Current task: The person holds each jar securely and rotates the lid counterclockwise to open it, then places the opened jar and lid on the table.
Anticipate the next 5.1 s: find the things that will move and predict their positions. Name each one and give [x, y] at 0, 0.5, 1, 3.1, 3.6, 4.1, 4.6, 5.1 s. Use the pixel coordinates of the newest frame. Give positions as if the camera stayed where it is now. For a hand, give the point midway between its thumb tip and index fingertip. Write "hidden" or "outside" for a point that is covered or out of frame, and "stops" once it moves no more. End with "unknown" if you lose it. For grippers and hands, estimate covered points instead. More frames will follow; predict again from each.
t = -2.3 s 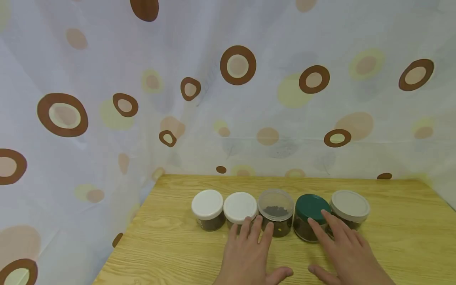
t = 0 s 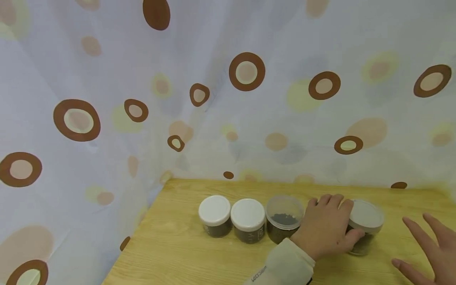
clear glass jar of dark contents: [362, 238] [362, 238] [362, 238] [360, 234] [365, 222] [361, 217] [313, 220] [263, 223]
beige jar lid: [366, 215] [366, 215] [366, 215] [366, 215] [374, 204] [374, 199] [321, 200] [269, 201]
left hand: [359, 214] [358, 217] [365, 221] [365, 218] [377, 207] [374, 203] [325, 201] [277, 201]

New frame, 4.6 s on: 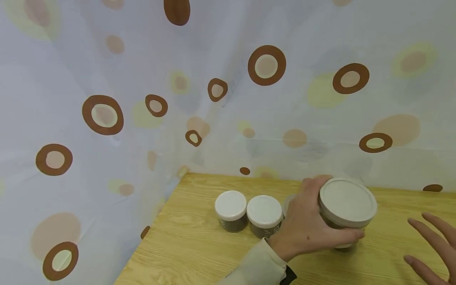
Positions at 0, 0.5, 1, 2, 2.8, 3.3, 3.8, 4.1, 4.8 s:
clear glass jar of dark contents: [342, 222] [287, 221] [281, 226] [289, 244] [302, 252] [302, 251] [300, 250] [300, 251] [297, 255]
beige jar lid: [348, 201] [291, 199] [284, 209] [296, 229] [312, 243] [315, 242] [314, 244] [316, 246] [311, 248]
left hand: [350, 202] [297, 200] [289, 207] [299, 227] [313, 237] [311, 240] [311, 243] [314, 244] [309, 248]
right hand: [404, 223] [392, 225] [383, 228] [358, 241] [306, 239] [308, 237] [309, 237] [309, 235] [307, 242]

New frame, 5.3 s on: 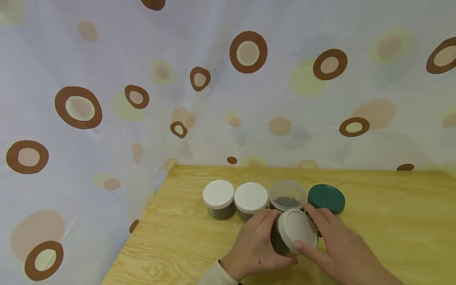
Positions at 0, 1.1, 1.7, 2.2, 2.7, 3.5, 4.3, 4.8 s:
clear glass jar of dark contents: [286, 237] [281, 245] [282, 246] [280, 245] [282, 246] stops
beige jar lid: [299, 231] [295, 239] [296, 242] [294, 239] [297, 240] [297, 243] [300, 245] [301, 245]
left hand: [294, 233] [290, 239] [290, 241] [289, 239] [289, 240] stops
right hand: [300, 221] [291, 226] [291, 234] [290, 232] [297, 230] [298, 226] [296, 233] [294, 236]

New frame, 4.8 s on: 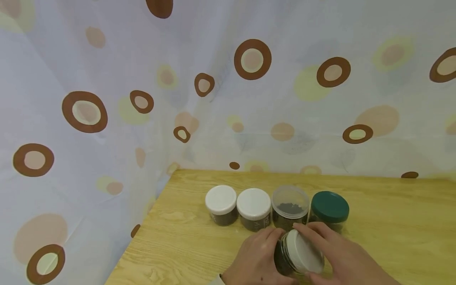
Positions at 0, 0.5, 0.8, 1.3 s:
beige jar lid: [305, 252] [307, 253] [313, 254] [323, 250]
right hand: [298, 243] [301, 243] [307, 242] [317, 241]

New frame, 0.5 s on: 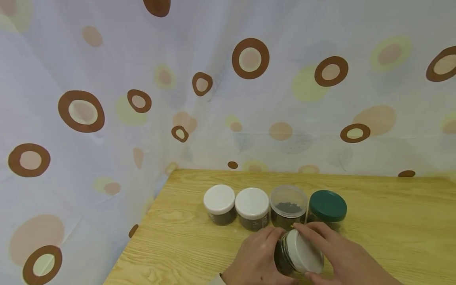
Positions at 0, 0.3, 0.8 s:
beige jar lid: [305, 252] [311, 253] [321, 249]
right hand: [299, 242] [305, 241] [315, 240]

